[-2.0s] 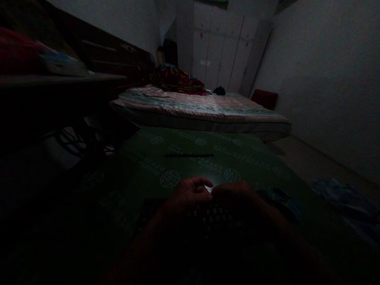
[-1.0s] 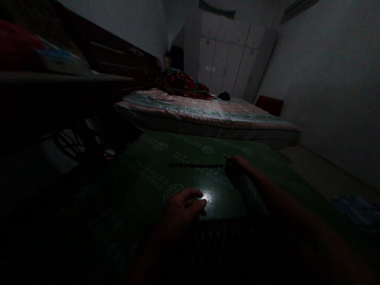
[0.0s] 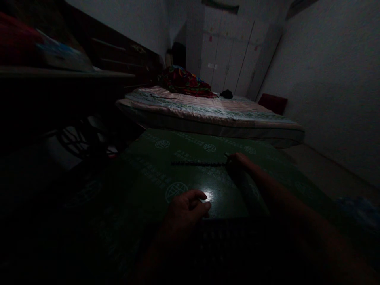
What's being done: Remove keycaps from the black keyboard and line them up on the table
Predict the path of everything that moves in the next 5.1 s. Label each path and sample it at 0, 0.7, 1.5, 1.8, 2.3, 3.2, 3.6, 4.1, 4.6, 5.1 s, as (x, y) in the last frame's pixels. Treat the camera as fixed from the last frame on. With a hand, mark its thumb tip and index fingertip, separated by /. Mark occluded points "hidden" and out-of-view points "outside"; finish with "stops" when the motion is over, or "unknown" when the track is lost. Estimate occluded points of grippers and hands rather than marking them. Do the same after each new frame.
metal keycap puller: (228, 156) (263, 174) (335, 196) (297, 190) (285, 193) (276, 194) (276, 195) (278, 194) (286, 194) (301, 195)
left hand: (211, 204)/(207, 200) (225, 212)/(220, 206) (283, 219)/(282, 220) (277, 220)/(280, 222) (265, 220)/(268, 225) unknown
right hand: (230, 165)/(228, 162) (261, 175)/(255, 178) (301, 204)/(298, 207) (281, 198)/(281, 203) (273, 200)/(275, 206) (265, 202)/(266, 202) (267, 201)/(263, 198) (269, 201)/(265, 194) (276, 202)/(272, 196) (280, 197)/(277, 194)

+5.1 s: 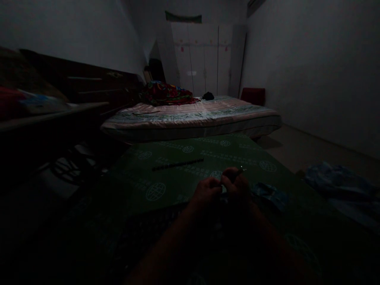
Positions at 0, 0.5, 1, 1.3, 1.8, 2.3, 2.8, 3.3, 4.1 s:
metal keycap puller: (239, 173) (232, 179) (223, 201) hidden hidden hidden hidden (196, 180) (209, 158)
black keycap: (224, 188) (215, 192) hidden hidden hidden hidden hidden (168, 203) (203, 165)
left hand: (221, 190)/(221, 188) (217, 194)/(218, 193) (207, 211)/(209, 204) (202, 213)/(205, 207) (196, 213)/(202, 203) (191, 205)/(193, 197) (184, 202)/(189, 196) (183, 196)/(184, 197) (168, 187)/(168, 190)
right hand: (224, 177)/(223, 176) (214, 182)/(212, 180) (200, 200)/(202, 206) (194, 221)/(188, 211) (179, 231)/(170, 221) (181, 213)/(173, 205) (195, 202)/(182, 199) (188, 197)/(187, 198) (211, 164)/(210, 165)

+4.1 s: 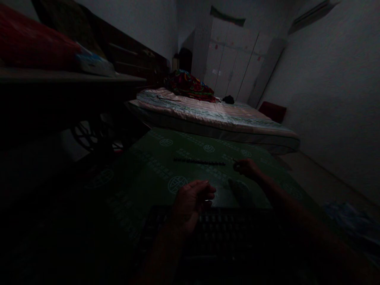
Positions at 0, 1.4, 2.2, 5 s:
metal keycap puller: (236, 162) (229, 158) (250, 156) (265, 182)
black keycap: (235, 169) (228, 165) (229, 163) (229, 163)
left hand: (209, 183)/(208, 186) (207, 184)/(208, 189) (217, 188)/(216, 191) unknown
right hand: (236, 169)/(234, 169) (230, 165)/(227, 164) (253, 151)/(248, 159) (261, 192)/(259, 192)

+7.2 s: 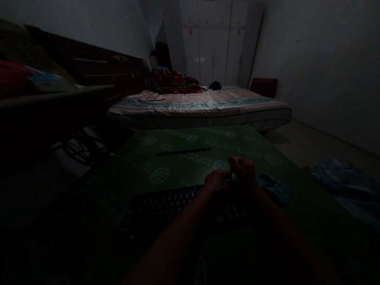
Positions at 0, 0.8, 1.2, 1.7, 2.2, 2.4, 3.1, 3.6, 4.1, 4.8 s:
metal keycap puller: (240, 162) (239, 159) (246, 159) (232, 174) hidden hidden hidden (215, 146) stops
black keycap: hidden hidden (225, 174) (215, 184) (193, 194) (177, 193) (168, 183) (212, 154) (211, 150) (211, 150)
right hand: (229, 159)/(232, 170) (220, 163)/(228, 172) (224, 161)/(228, 172) (208, 181)/(217, 184) (202, 191)/(204, 193) (192, 197)/(186, 193) (181, 186)/(182, 184) (215, 150)/(215, 151) stops

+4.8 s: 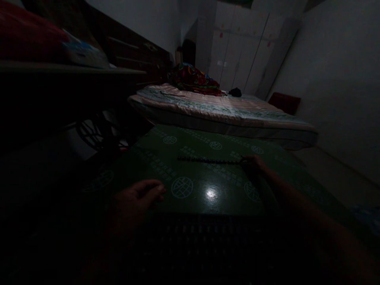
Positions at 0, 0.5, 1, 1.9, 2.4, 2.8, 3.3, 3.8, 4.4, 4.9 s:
metal keycap puller: (245, 158) (243, 166) (239, 188) (158, 234) (160, 211) (164, 206) (163, 206) (164, 205) (162, 210) (162, 209)
left hand: (164, 186)/(161, 186) (162, 185)/(159, 185) (166, 198)/(167, 197) (134, 226)/(138, 229) (130, 216)/(137, 214) (146, 232)/(156, 230) (145, 232)/(156, 227) (146, 234)/(155, 232) (150, 230)/(152, 235) (151, 235)/(150, 241)

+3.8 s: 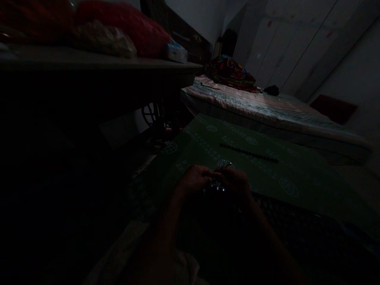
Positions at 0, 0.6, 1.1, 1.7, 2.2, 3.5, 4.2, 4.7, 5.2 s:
left hand: (212, 181)/(216, 182) (214, 180)/(213, 184) (215, 183)/(212, 187) (211, 189)/(214, 192) (211, 186)/(212, 191) (213, 184)/(216, 183) (211, 185)/(212, 187) (212, 187)/(213, 189) (214, 189)/(216, 191)
right hand: (215, 175)/(213, 177) (213, 177)/(211, 178) (212, 180)/(212, 181) (214, 184)/(219, 187) (214, 182)/(216, 184) stops

